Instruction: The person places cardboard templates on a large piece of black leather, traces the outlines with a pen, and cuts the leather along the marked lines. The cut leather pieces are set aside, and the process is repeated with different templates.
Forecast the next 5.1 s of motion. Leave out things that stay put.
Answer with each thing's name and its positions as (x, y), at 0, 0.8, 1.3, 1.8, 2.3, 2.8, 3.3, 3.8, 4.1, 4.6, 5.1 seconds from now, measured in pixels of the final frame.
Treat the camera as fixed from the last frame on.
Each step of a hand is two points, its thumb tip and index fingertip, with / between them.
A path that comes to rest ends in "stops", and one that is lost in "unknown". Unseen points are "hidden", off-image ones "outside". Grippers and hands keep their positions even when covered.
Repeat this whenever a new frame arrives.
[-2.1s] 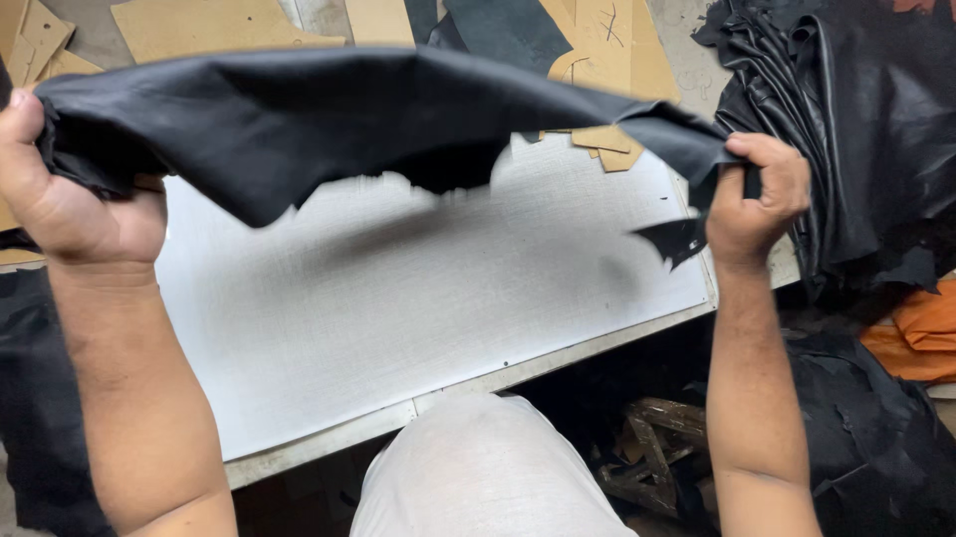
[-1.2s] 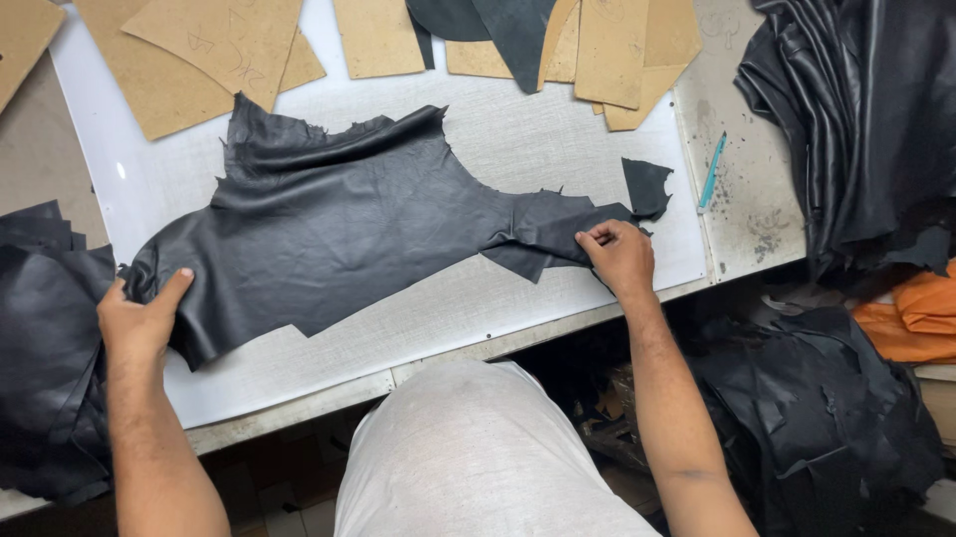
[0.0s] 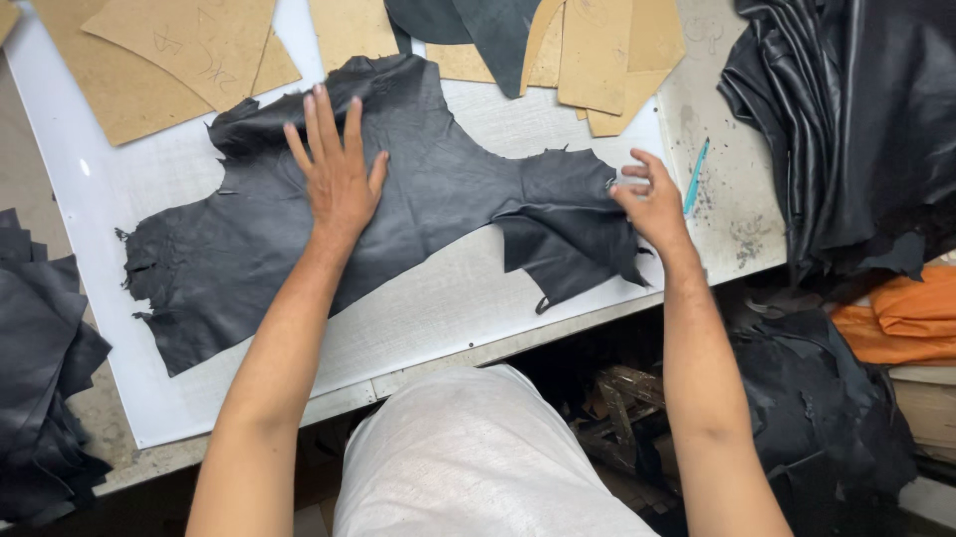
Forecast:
irregular black leather hide: (385, 201) (402, 219) (380, 225) (380, 232) (386, 232) (360, 234) stops
left hand: (384, 153)/(355, 102) (225, 293)/(216, 282) (179, 308)/(167, 324) (290, 283)/(259, 258) (556, 256)/(522, 193) (314, 269)/(261, 227) (263, 281)/(205, 243) (253, 211)/(201, 183) (269, 222)/(253, 224) (252, 195)/(235, 194) (242, 305)/(217, 279)
right hand: (613, 188)/(632, 151) (633, 242)/(641, 241) (631, 237)/(649, 238) (629, 241)/(644, 244) (649, 264)/(665, 252) (392, 283)/(377, 225) (398, 182)/(410, 118) (321, 251)/(322, 201) (257, 311)/(259, 251) (256, 312)/(260, 249) (420, 202)/(450, 149)

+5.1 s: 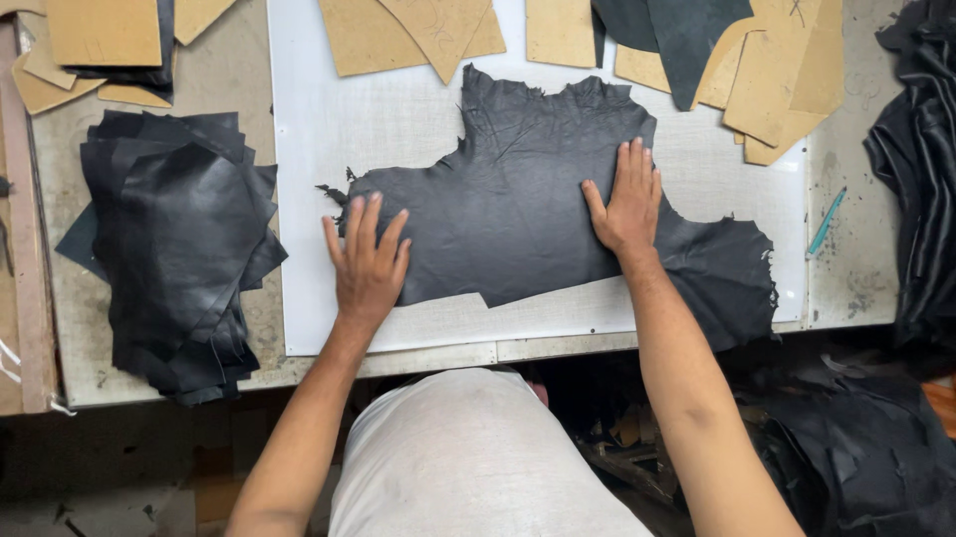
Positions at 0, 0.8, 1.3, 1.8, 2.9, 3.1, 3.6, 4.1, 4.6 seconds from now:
long pointed cardboard template marked XL: (822, 60) (822, 60) (822, 60) (822, 60) outside outside (573, 252) (568, 231) (924, 10)
left hand: (409, 243)/(401, 214) (350, 289)/(339, 286) (339, 290)/(342, 288) (421, 270)/(412, 257) (473, 251)/(446, 220) (477, 258)/(477, 234) (360, 303)/(349, 269) (376, 302)/(369, 269) (377, 301)/(368, 278)
right hand: (584, 186)/(626, 144) (391, 272)/(414, 199) (567, 217)/(604, 167) (745, 180)/(773, 160) outside outside (756, 264)/(748, 239) (748, 247)/(742, 224) (915, 160)/(931, 132)

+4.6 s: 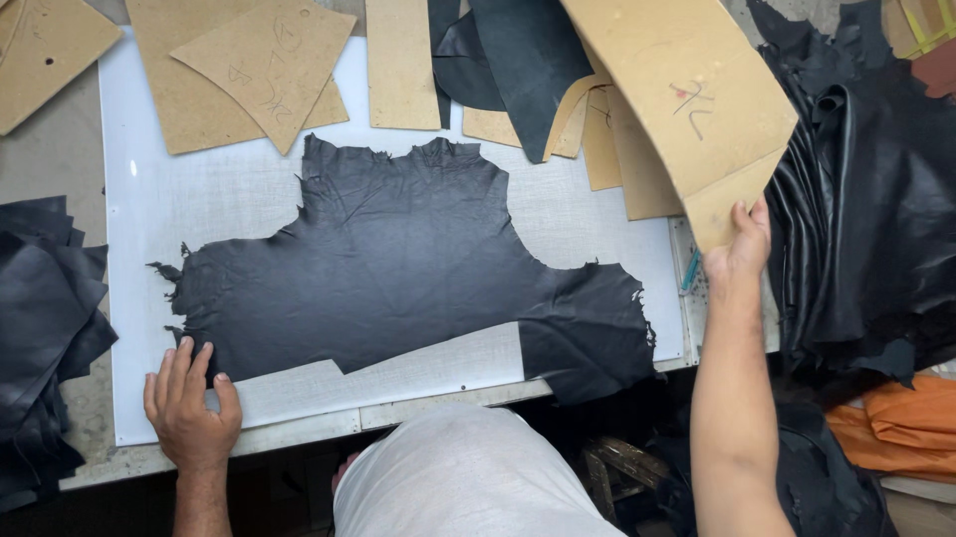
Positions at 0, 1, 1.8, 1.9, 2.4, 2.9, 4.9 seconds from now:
long pointed cardboard template marked XL: (672, 75) (661, 114) stops
long cardboard template marked X: (642, 164) (663, 105) (677, 136) (647, 147) (620, 170) stops
narrow cardboard strip template: (600, 142) (626, 111) (658, 140) (629, 158) (593, 203) stops
stack of dark green leather pieces and curved templates: (535, 63) (535, 63) (535, 63) (535, 63) (535, 63) (520, 61) (501, 92)
teal pen-shaped tool: (690, 270) (690, 270) (690, 270) (690, 270) (690, 270) (690, 270) (692, 296)
rectangular cardboard template with hole: (202, 82) (202, 82) (202, 82) (202, 82) (202, 82) (202, 82) (174, 200)
left hand: (219, 377)/(210, 354) (221, 379)/(208, 349) (222, 377)/(209, 347) (221, 377)/(207, 347) (220, 379)/(208, 348) (219, 378)/(207, 348) outside
right hand: (741, 200)/(751, 173) (657, 140)/(657, 133) (689, 184)/(682, 171) (655, 211)/(654, 194) (567, 248)/(584, 220) (545, 126)/(555, 110) (680, 300)/(696, 279)

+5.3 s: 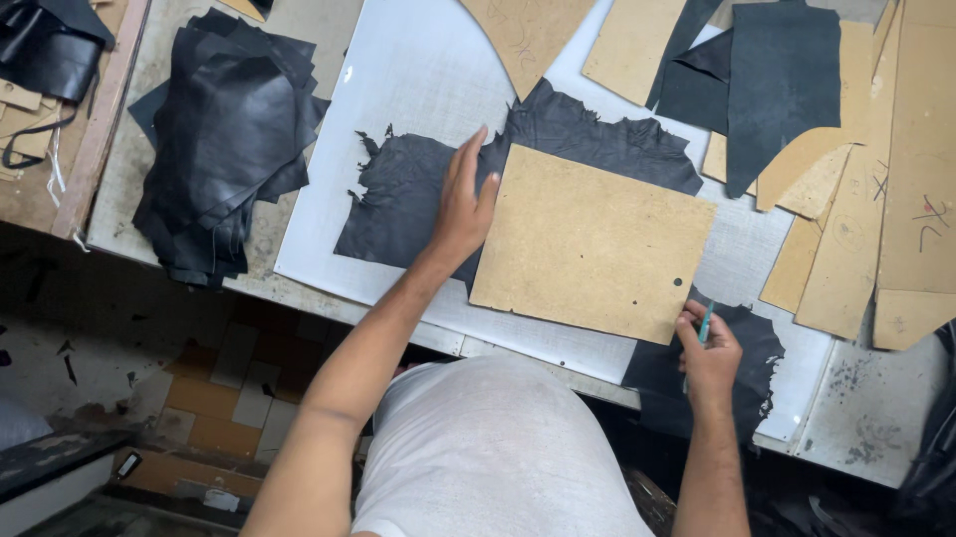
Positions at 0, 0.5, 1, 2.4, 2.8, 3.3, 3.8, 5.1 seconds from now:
teal pen-shaped tool: (702, 331) (698, 313) (653, 298) (810, 288) (702, 247) (692, 253) (747, 220) (715, 237)
rectangular cardboard template with hole: (592, 246) (577, 240) (526, 243) (676, 242) (589, 225) (566, 240) stops
left hand: (493, 182)/(486, 145) (469, 306)/(472, 277) (541, 251)/(532, 188) (501, 199)/(483, 150) (470, 140)/(426, 101) (478, 319)/(469, 289) (505, 304)/(490, 272) (664, 257)/(652, 197)
right hand: (684, 321)/(690, 306) (669, 306)/(675, 293) (637, 294)/(635, 274) (752, 281)/(778, 249) (663, 245)/(694, 212) (661, 261)/(686, 228) (701, 218)/(716, 198) (694, 236)/(707, 240)

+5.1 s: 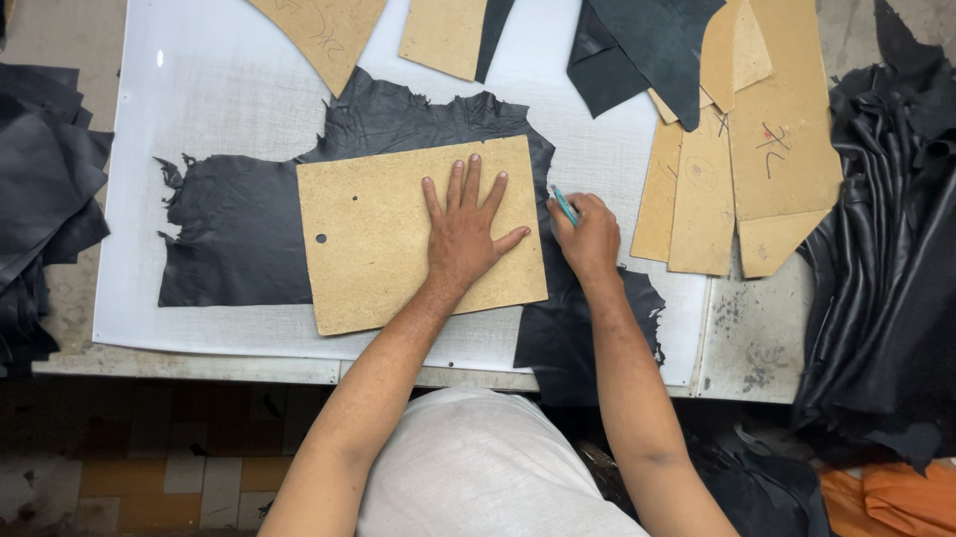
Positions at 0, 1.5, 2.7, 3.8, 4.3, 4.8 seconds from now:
teal pen-shaped tool: (565, 206) (579, 256) (575, 261) (588, 129) (563, 138) (561, 127)
rectangular cardboard template with hole: (423, 234) (439, 221) (432, 225) (434, 226) (442, 227) (426, 236)
left hand: (528, 234)/(503, 175) (326, 327)/(325, 308) (334, 323)/(334, 315) (511, 233)/(487, 175) (522, 228)/(490, 165) (517, 235)/(482, 176)
right hand: (551, 207)/(567, 207) (545, 261)/(555, 241) (547, 261)/(551, 242) (547, 141)/(562, 145) (546, 135)/(561, 142) (531, 135)/(547, 133)

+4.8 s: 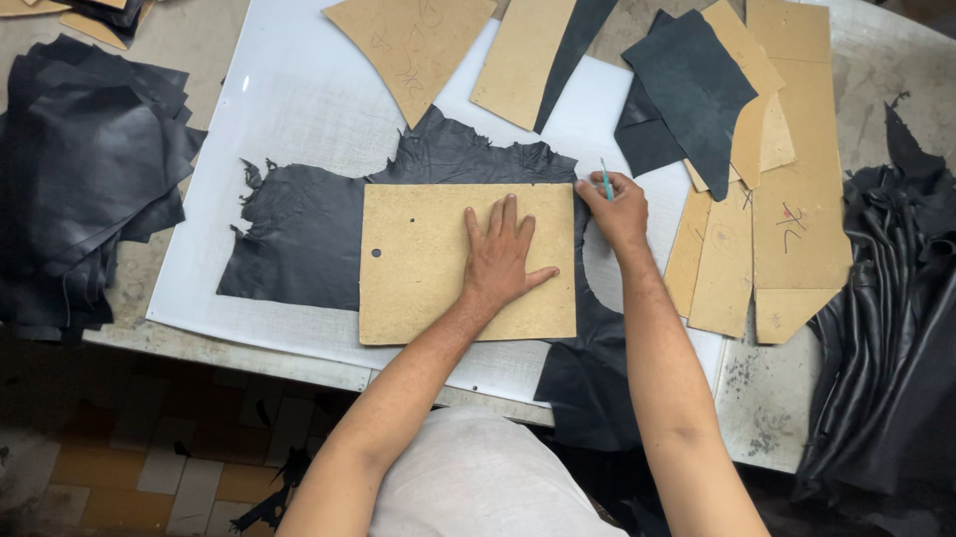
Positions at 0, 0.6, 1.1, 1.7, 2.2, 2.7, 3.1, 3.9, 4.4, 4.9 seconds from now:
teal pen-shaped tool: (606, 182) (605, 173) (443, 260) (426, 269) (421, 268) (430, 276) (546, 325) (591, 336) (600, 331) (602, 331)
rectangular cardboard template with hole: (468, 263) (483, 257) (488, 254) (485, 255) (484, 253) (483, 252) (485, 250) (471, 249) (480, 253) (483, 248)
left hand: (554, 273)/(528, 215) (578, 266)/(560, 203) (379, 191)/(360, 171) (357, 172)/(340, 152) (272, 265)/(245, 228) (273, 269)/(248, 229) (264, 270)/(245, 230) (369, 331)/(371, 315) (377, 338)/(378, 324) (362, 334)/(366, 302)
right hand: (578, 185)/(591, 185) (589, 169)/(601, 170) (426, 274)/(423, 227) (404, 292)/(407, 239) (406, 289)/(408, 238) (417, 284)/(421, 245) (522, 314)/(528, 297) (568, 322)/(580, 308) stops

